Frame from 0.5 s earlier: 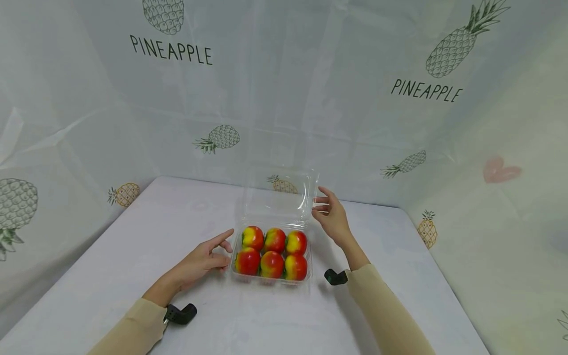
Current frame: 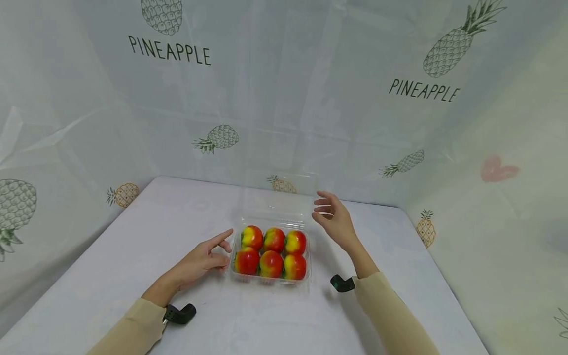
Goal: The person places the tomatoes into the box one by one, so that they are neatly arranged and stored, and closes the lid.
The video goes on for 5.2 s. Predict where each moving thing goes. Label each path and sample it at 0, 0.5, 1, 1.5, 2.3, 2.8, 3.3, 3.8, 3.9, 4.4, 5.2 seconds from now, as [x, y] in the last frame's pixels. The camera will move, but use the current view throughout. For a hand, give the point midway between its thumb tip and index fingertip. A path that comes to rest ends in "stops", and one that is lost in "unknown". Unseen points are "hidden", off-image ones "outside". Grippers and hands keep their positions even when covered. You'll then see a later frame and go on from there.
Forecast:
clear plastic hinged box lid: [278, 195] [277, 201] [277, 209] [274, 228] [273, 242] stops
right hand: [317, 204] [318, 218] [320, 235] [320, 249] [321, 266] [319, 272] [316, 276] [315, 272] [315, 271] [315, 263] [315, 262]

